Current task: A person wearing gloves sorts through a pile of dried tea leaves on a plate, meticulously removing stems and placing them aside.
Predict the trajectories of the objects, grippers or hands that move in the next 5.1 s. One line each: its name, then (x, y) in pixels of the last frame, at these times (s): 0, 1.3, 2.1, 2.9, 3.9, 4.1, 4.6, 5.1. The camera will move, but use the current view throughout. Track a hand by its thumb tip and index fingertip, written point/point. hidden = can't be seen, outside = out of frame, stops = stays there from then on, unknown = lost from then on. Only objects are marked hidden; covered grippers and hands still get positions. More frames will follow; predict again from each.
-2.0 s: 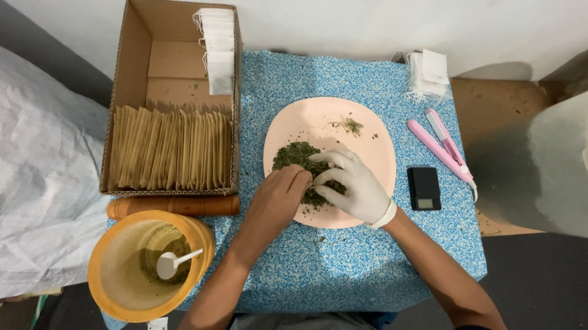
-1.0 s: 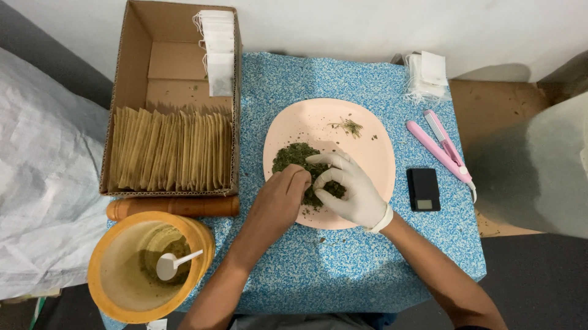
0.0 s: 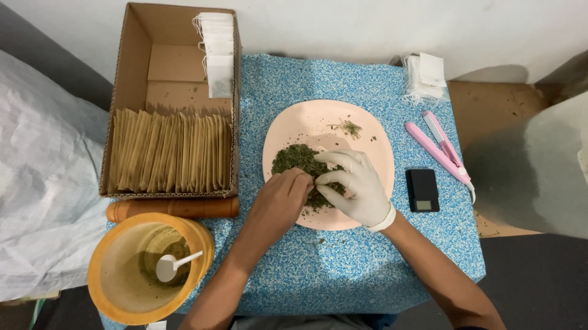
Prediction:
small dried tea stem: (314, 184) (356, 127) hidden hidden hidden hidden hidden hidden
left hand: (312, 188)/(311, 187) (311, 189)/(312, 190) (308, 186)/(308, 182) (309, 186)/(309, 183) (317, 197)/(327, 196) (318, 196)/(326, 197) (325, 197)/(321, 198) (321, 198)/(328, 196)
right hand: (318, 183)/(317, 179) (361, 126)/(363, 126) (347, 159)/(348, 157) (344, 177)/(342, 171) (325, 193)/(325, 190) stops

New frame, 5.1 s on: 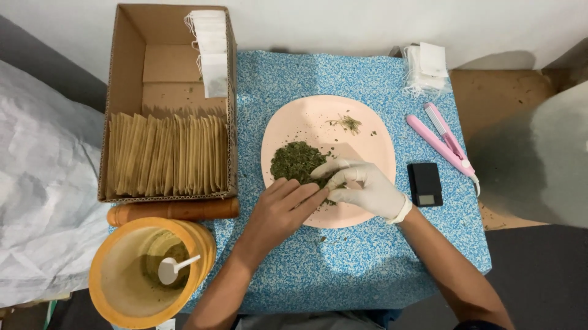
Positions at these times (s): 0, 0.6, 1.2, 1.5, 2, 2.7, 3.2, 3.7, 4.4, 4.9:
small dried tea stem: hidden hidden hidden hidden hidden (318, 193) (319, 192) (353, 131) (360, 124) hidden
left hand: (319, 197)/(326, 196) (325, 196)/(323, 194) (326, 195)/(321, 192) (328, 196)/(322, 194) (326, 197)/(323, 193) (319, 196)/(319, 194) (321, 196)/(318, 195) (323, 195)/(321, 190) (317, 190)/(318, 184) (312, 188)/(312, 180)
right hand: (325, 194)/(324, 192) (322, 196)/(320, 192) (322, 193)/(318, 192) (322, 192)/(318, 192) (322, 194)/(315, 188) (320, 193)/(319, 189) (319, 191)/(318, 188) (358, 136)/(360, 133) (366, 126)/(369, 122) (344, 153)/(345, 154)

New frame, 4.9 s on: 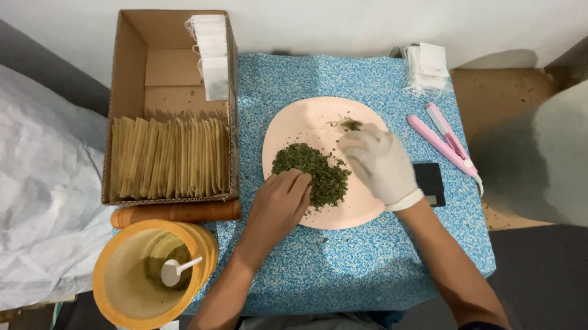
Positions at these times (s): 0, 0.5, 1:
right hand: (344, 154)/(345, 155) (348, 171)/(347, 167) (349, 173)/(349, 168)

